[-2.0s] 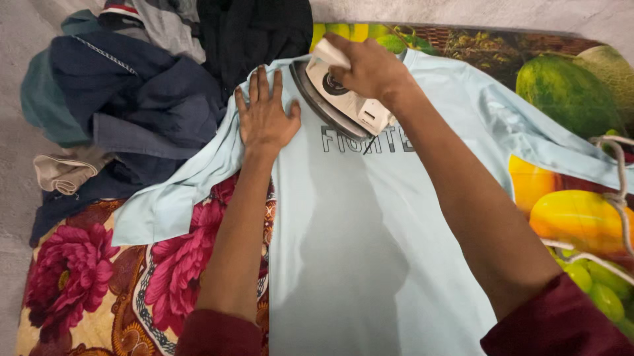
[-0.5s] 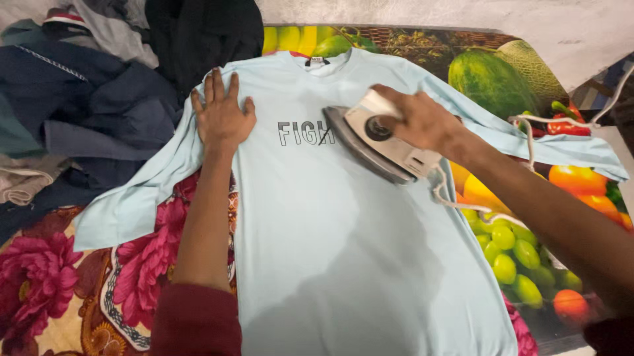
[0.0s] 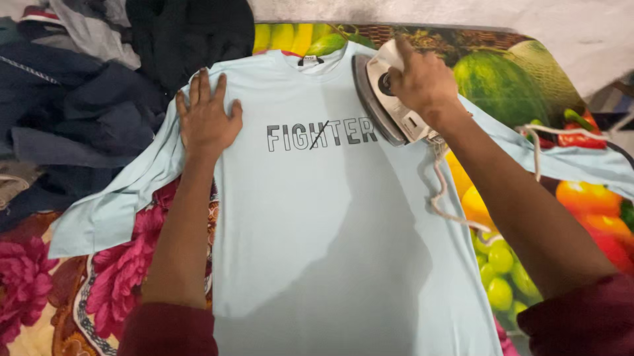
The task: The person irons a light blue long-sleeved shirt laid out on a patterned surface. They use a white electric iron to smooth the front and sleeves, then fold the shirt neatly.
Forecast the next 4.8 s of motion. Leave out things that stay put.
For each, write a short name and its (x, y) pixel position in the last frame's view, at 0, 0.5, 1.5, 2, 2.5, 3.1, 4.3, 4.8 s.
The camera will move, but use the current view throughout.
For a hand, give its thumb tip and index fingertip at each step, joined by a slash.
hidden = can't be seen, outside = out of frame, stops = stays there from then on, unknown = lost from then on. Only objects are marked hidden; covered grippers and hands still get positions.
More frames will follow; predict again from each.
white electric iron: (392, 94) (386, 99) (474, 161) (548, 236) (426, 245) (444, 266) (433, 309) (414, 348)
left hand: (237, 103)/(221, 74) (233, 108)/(219, 79) (284, 198)/(277, 171) (440, 316)/(433, 262) outside outside outside outside
right hand: (393, 72)/(403, 35) (387, 78)/(397, 43) (472, 147)/(476, 107) (559, 230)/(570, 185) (432, 237)/(417, 198) (456, 262)/(430, 226) (458, 300)/(437, 286) (444, 341)/(413, 312)

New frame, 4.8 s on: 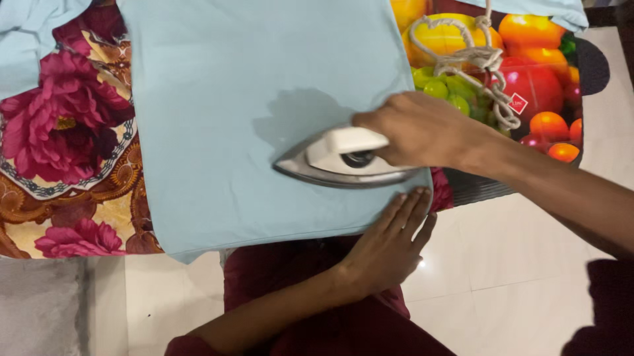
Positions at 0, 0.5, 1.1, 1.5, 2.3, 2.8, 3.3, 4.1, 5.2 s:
white electric iron: (353, 158) (316, 162) (247, 159) (295, 162) (253, 172) (287, 94) (230, 129) (303, 168) (374, 153)
left hand: (420, 260)/(431, 211) (426, 262)/(434, 218) (168, 181)/(154, 143) (157, 186)/(145, 146) (151, 191)/(137, 154) (135, 107)/(119, 66) (135, 60)/(127, 28) (136, 60)/(129, 29) (140, 52)/(135, 22)
right hand: (381, 149)/(356, 127) (352, 152)/(323, 127) (271, 143)/(251, 126) (320, 159)/(302, 133) (268, 177)/(245, 148) (287, 88)/(277, 33) (220, 128)/(223, 110) (329, 176)/(305, 148) (386, 152)/(388, 123)

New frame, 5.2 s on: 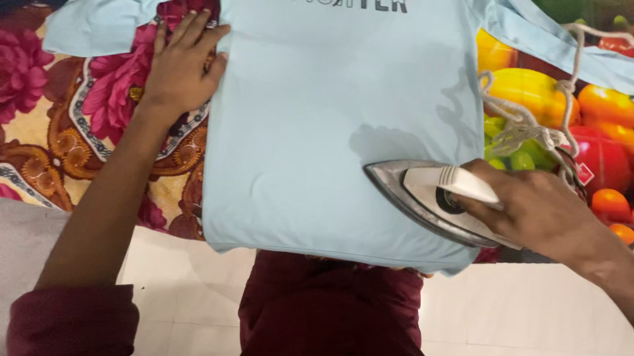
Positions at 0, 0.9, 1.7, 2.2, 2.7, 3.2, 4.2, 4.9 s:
white electric iron: (443, 203) (255, 193) (340, 112) (288, 33) (330, 46) (456, 125) (520, 49) (500, 83)
right hand: (457, 205)/(463, 175) (255, 194)/(226, 152) (345, 101)/(338, 48) (278, 3)/outside (319, 18)/outside (453, 107)/(461, 57) (525, 21)/outside unknown

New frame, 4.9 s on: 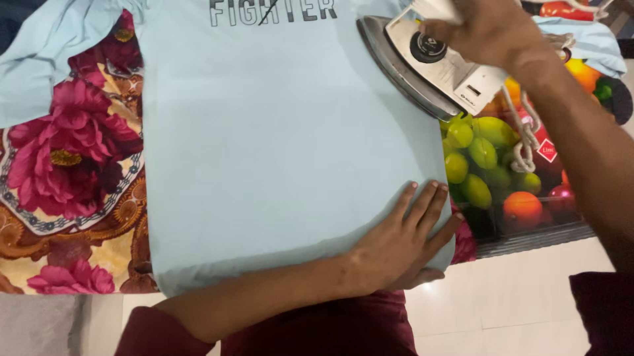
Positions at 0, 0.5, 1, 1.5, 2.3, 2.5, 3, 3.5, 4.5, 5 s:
white electric iron: (429, 86) (420, 112) (411, 84) (432, 111) outside outside outside outside outside outside
left hand: (441, 277)/(460, 214) (438, 261)/(468, 239) (427, 259)/(464, 242) (432, 275)/(469, 252) (420, 190)/(443, 141) (421, 189)/(443, 141) (421, 189)/(440, 144) (420, 187)/(441, 146) stops

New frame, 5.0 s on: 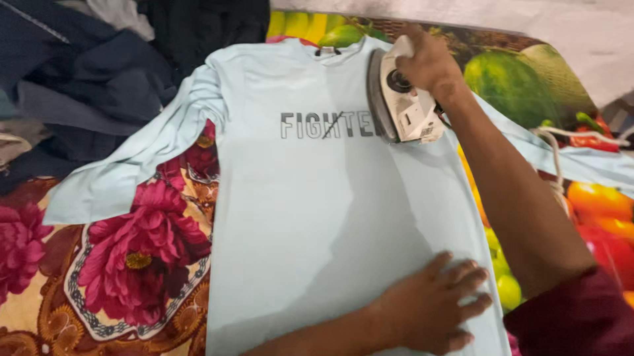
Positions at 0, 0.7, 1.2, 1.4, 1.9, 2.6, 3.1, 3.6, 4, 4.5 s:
white electric iron: (403, 93) (404, 114) (355, 128) (340, 108) (319, 57) (317, 99) (292, 62) (297, 63) (302, 66) (330, 103)
left hand: (464, 343)/(483, 302) (464, 335)/(483, 294) (431, 287)/(446, 269) (355, 217)/(360, 188) (346, 209)/(351, 170) (351, 216)/(354, 176) (347, 215)/(351, 175) stops
right hand: (398, 64)/(400, 32) (392, 99)/(406, 56) (352, 114)/(347, 75) (335, 90)/(337, 54) (324, 32)/(321, 3) (320, 80)/(309, 41) (299, 40)/(287, 6) (305, 41)/(296, 13) (293, 46)/(295, 18) (332, 89)/(335, 63)

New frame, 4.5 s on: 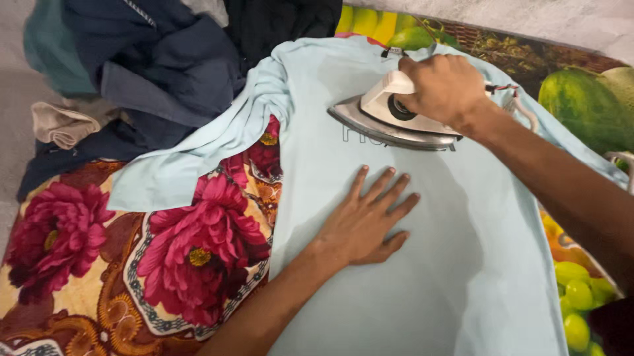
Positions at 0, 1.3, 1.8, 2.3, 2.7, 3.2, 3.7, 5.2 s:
white electric iron: (396, 114) (389, 122) (380, 229) (340, 199) (358, 249) (409, 273) (476, 281) (333, 252)
left hand: (405, 237)/(414, 196) (392, 238)/(403, 202) outside/(375, 337) (311, 355)/(297, 297) outside/(271, 294) (300, 350)/(291, 296) (303, 345)/(295, 292) outside
right hand: (401, 99)/(407, 72) (383, 101)/(394, 81) (383, 214)/(376, 192) (341, 183)/(342, 162) (364, 238)/(350, 205) (427, 263)/(420, 236) (494, 279)/(484, 244) (337, 236)/(336, 216)

